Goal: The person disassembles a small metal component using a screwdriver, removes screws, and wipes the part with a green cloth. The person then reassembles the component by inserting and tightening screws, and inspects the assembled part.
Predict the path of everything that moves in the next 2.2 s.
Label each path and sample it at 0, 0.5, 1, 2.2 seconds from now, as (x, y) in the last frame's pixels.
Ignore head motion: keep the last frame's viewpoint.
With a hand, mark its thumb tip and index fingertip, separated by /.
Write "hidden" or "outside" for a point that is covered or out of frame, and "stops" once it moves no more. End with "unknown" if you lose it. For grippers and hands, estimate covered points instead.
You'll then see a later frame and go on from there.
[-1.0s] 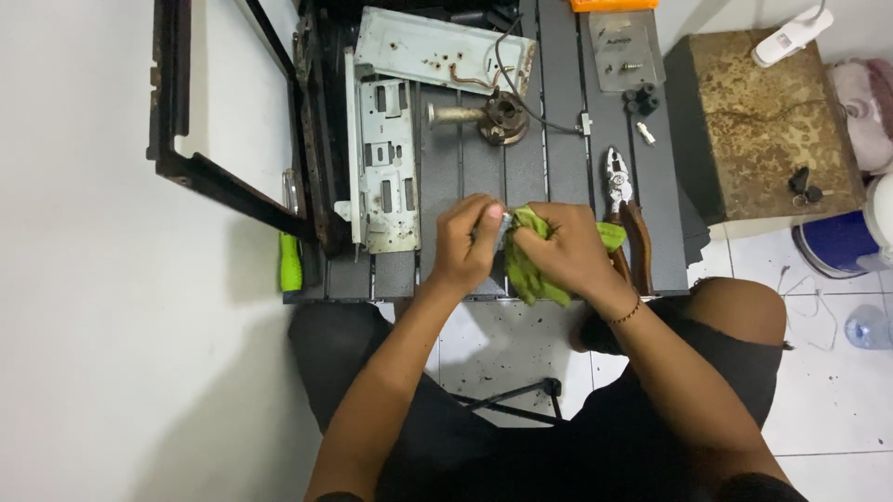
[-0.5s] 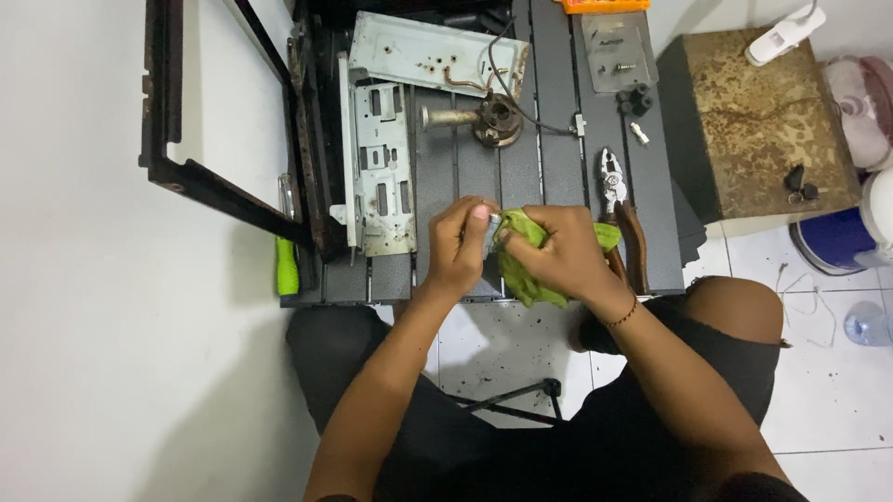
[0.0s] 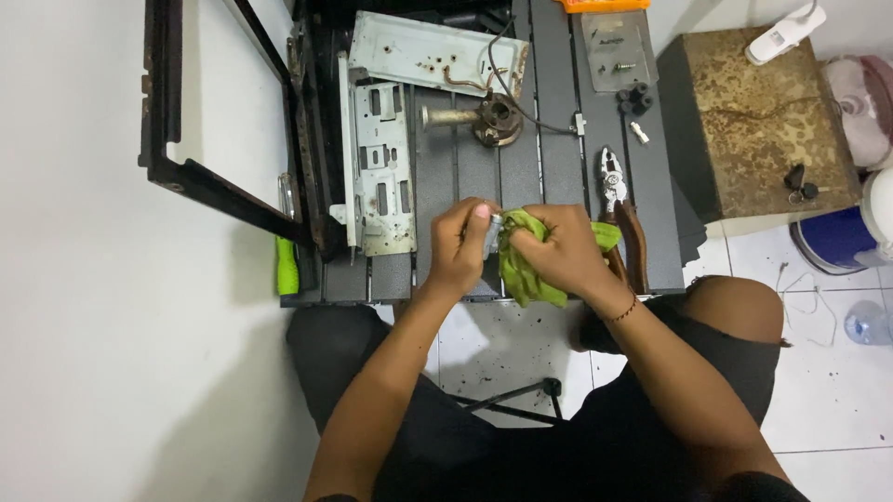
small silver metal valve component: (494, 233) (501, 222) (516, 240) (516, 246)
green cloth: (532, 261) (550, 250) (564, 268) (562, 271)
left hand: (480, 203)/(499, 220) (531, 245)/(519, 206) (534, 264)/(528, 217) (536, 275)/(534, 223)
right hand: (519, 230)/(532, 251) (539, 229)/(551, 241) (548, 252)/(562, 260) (545, 247)/(561, 263)

